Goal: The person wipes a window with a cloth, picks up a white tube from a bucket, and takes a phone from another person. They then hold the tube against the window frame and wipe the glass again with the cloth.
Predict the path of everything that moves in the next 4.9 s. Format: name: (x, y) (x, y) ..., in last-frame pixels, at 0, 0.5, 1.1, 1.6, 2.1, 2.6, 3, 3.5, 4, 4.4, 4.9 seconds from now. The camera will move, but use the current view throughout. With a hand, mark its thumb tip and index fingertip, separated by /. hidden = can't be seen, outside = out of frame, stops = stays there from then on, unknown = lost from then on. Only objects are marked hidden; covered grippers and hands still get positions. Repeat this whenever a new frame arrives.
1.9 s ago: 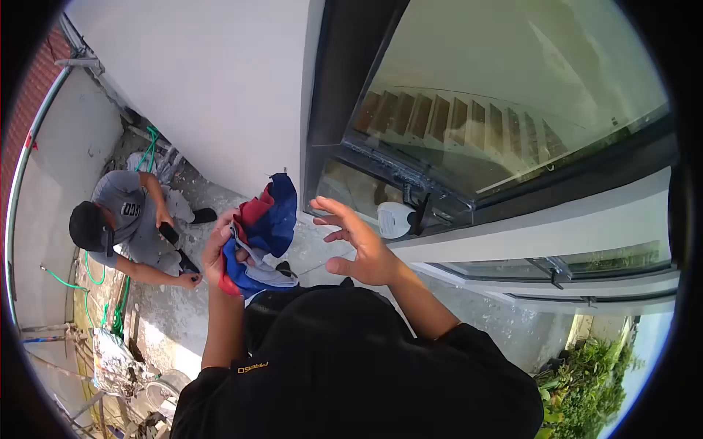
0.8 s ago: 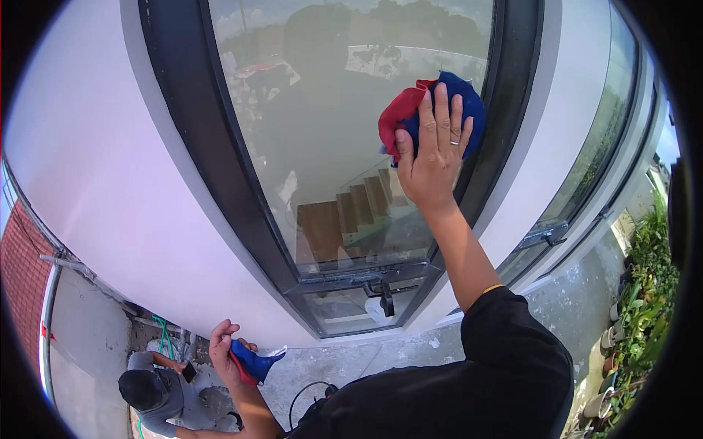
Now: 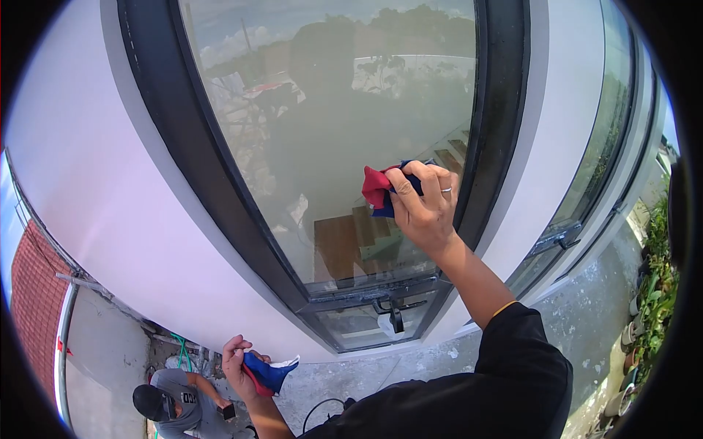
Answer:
red, navy and grey cloth: (393, 187) (390, 158) (396, 177) (397, 179) (396, 179) (393, 177) (391, 176) (390, 168) (387, 168) (391, 163) (356, 132)
red, blue and white cloth: (267, 372) (269, 378) (273, 375) (267, 364) (243, 279) stops
left hand: (236, 351)/(238, 337) (237, 357)/(239, 346) (242, 354)/(244, 342) (239, 343)/(239, 332) (242, 269)/(238, 252) stops
right hand: (395, 187)/(390, 171) (395, 160)/(390, 148) (394, 145)/(405, 140) (394, 152)/(404, 145) (392, 151)/(403, 149) (392, 151)/(403, 148) (394, 150)/(404, 146) (386, 139)/(402, 139) (383, 140)/(396, 136) (392, 130)/(403, 126) (355, 93)/(369, 97)

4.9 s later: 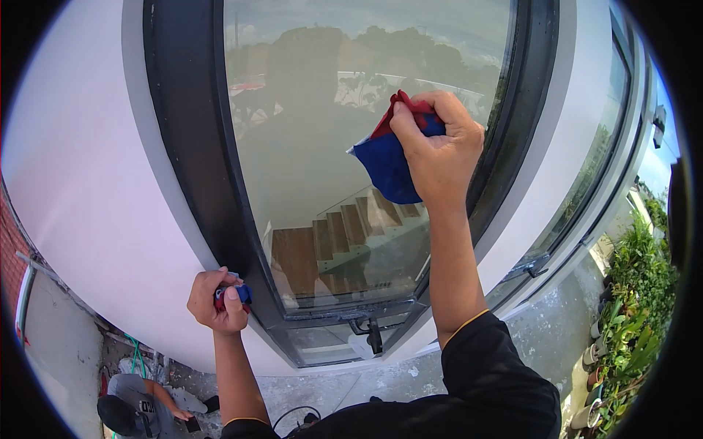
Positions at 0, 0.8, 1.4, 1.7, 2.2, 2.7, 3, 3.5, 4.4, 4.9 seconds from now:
red, navy and grey cloth: (391, 149) (395, 149) (350, 300) (362, 267) (310, 212) (341, 128) (333, 129) (390, 163) (377, 138) (369, 103)
red, blue and white cloth: (233, 294) (232, 297) (323, 335) (346, 326) (468, 266) (450, 256) (460, 265) (465, 270) (460, 270) (457, 271)
left hand: (230, 286)/(226, 270) (229, 286)/(225, 271) (335, 306)/(319, 277) (325, 286)/(329, 281) (285, 165)/(279, 155) (352, 74)/(341, 68) (344, 62)/(331, 58) (391, 107)/(391, 104) (384, 89)/(385, 82) (372, 54)/(378, 45)
right hand: (399, 109)/(410, 116) (397, 106)/(407, 104) (342, 283)/(348, 275) (368, 346)/(389, 302) (475, 280)/(481, 263) (454, 269)/(471, 253) (466, 283)/(480, 260) (464, 285)/(484, 262) (468, 285)/(481, 263) (462, 287)/(477, 265)

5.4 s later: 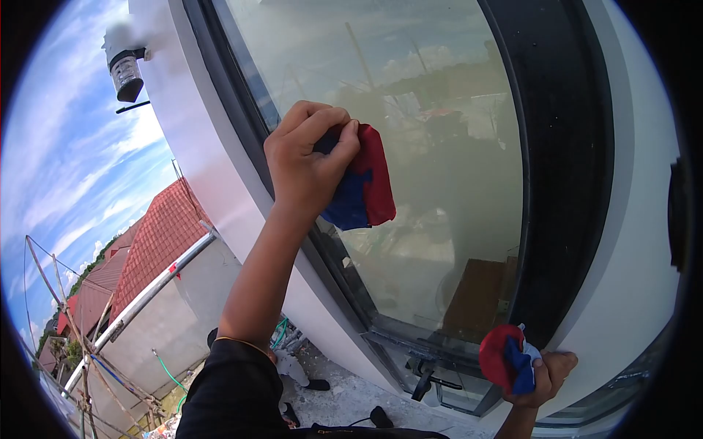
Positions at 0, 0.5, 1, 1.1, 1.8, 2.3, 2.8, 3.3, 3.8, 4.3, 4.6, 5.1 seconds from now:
red, navy and grey cloth: (360, 179) (358, 184) (337, 185) (336, 172) (337, 152) (332, 144) (340, 154) (327, 137) (337, 143) (365, 182) (347, 157) (365, 202)
left hand: (351, 128)/(346, 120) (347, 134)/(338, 138) (323, 137)/(308, 132) (322, 128)/(309, 123) (312, 104)/(310, 92) (315, 102)/(310, 92) (316, 107)/(314, 98) (298, 86)/(293, 77) (293, 92)/(289, 83) (333, 123)/(337, 116) (304, 101)/(304, 93) (339, 142)/(337, 135)
right hand: (500, 383)/(539, 362) (506, 381)/(539, 361) (512, 378)/(540, 356) stops

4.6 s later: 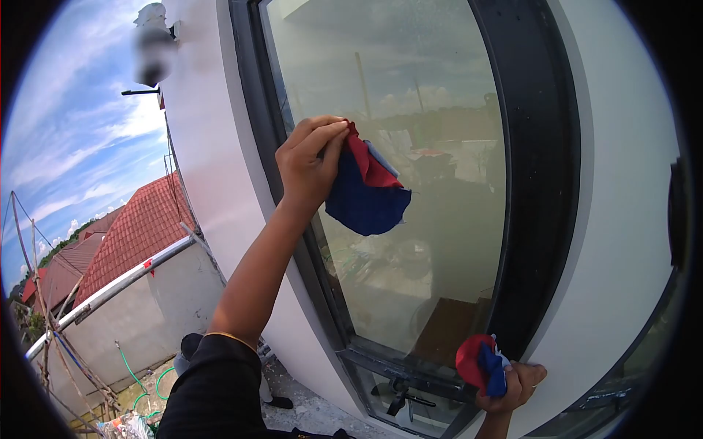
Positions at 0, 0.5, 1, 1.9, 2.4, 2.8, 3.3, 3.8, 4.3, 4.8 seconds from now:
red, navy and grey cloth: (366, 183) (378, 222) (379, 382) (334, 161) (298, 86) (294, 108) (288, 106) (289, 99) (292, 107) (400, 381)
red, blue and white cloth: (482, 364) (482, 362) (443, 356) (265, 308) (314, 319) (314, 319) (313, 318) (313, 318) (312, 318) (309, 323)
left hand: (338, 129)/(340, 122) (363, 169)/(364, 163) (402, 342)/(406, 326) (268, 306)/(273, 300) (320, 321)/(315, 308) (321, 322)/(316, 307) (318, 322)/(313, 307) (318, 320)/(314, 307) (318, 320)/(314, 307) (320, 323)/(316, 313)
right hand: (487, 385)/(508, 369) (488, 383)/(509, 368) (439, 386)/(470, 368) (321, 154)/(343, 131) (314, 87)/(281, 86) (310, 109)/(279, 111) (302, 103)/(270, 104) (305, 95)/(268, 95) (302, 97)/(272, 100) (410, 385)/(408, 368)

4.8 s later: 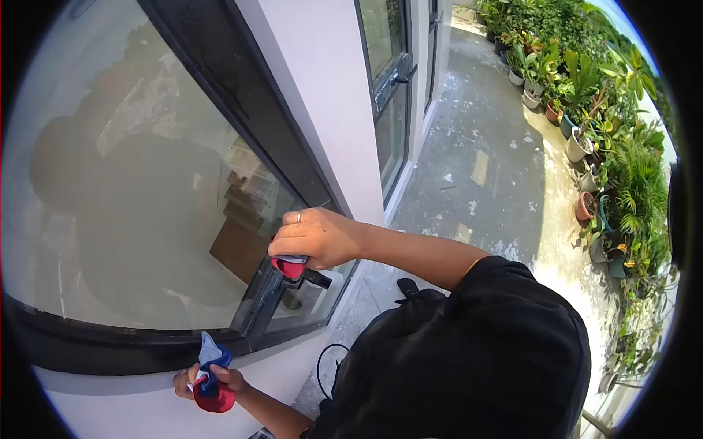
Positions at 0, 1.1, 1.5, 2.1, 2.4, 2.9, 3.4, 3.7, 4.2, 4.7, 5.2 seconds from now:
red, navy and grey cloth: (289, 266) (477, 250) (488, 222) (467, 253) (388, 291) (330, 348) (344, 416) outside outside outside outside
red, blue and white cloth: (212, 376) hidden hidden hidden (453, 435) (485, 419) (513, 402) (527, 391) outside outside (529, 431)
left hand: (209, 362)/(199, 368) (419, 327)/(418, 330) (435, 323)/(432, 326) (423, 393)/(426, 387) outside (502, 338)/(505, 331) (495, 370)/(495, 365) (524, 403)/(523, 400) outside outside outside/(515, 438)
right hand: (296, 255)/(273, 252) (470, 245)/(468, 242) (476, 217)/(475, 215) (470, 258)/(467, 254) (377, 302)/(375, 301) (330, 359)/(331, 359) (348, 423)/(347, 421) outside outside outside outside

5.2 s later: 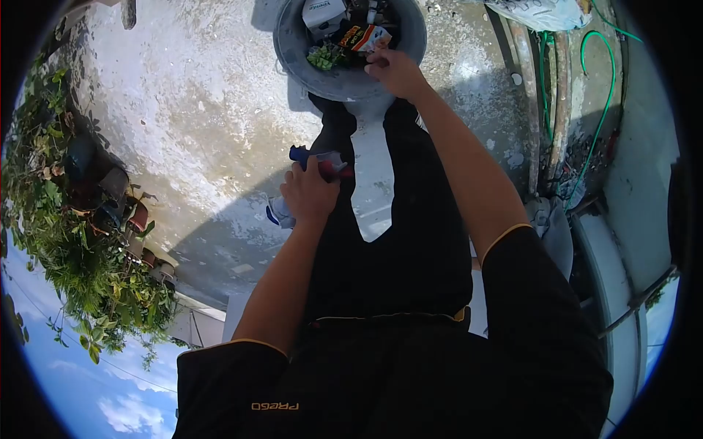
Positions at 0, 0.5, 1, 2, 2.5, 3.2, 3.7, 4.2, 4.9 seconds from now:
red, navy and grey cloth: (322, 165) (321, 168) (329, 179) (383, 431) outside (365, 404) (387, 401) (398, 388) (391, 389)
red, blue and white cloth: (281, 211) (283, 210) (297, 225) hidden hidden hidden (393, 402) (403, 388) (385, 390)
white plastic tube: hidden hidden (404, 46) (434, 354) outside (358, 408) (375, 407) (328, 397) (383, 389)
left hand: (334, 178)/(316, 164) (330, 181)/(315, 169) (336, 191)/(322, 181) outside/(403, 412) outside (355, 405)/(356, 401) (390, 404)/(386, 398) (399, 388)/(399, 387) (390, 392)/(396, 390)
right hand: (367, 69)/(371, 64) (367, 36)/(367, 29) (455, 71)/(450, 66) (428, 372)/(441, 360) (387, 410)/(402, 402) (350, 412)/(360, 415) (376, 409)/(378, 405) (333, 396)/(334, 395) (381, 392)/(385, 386)

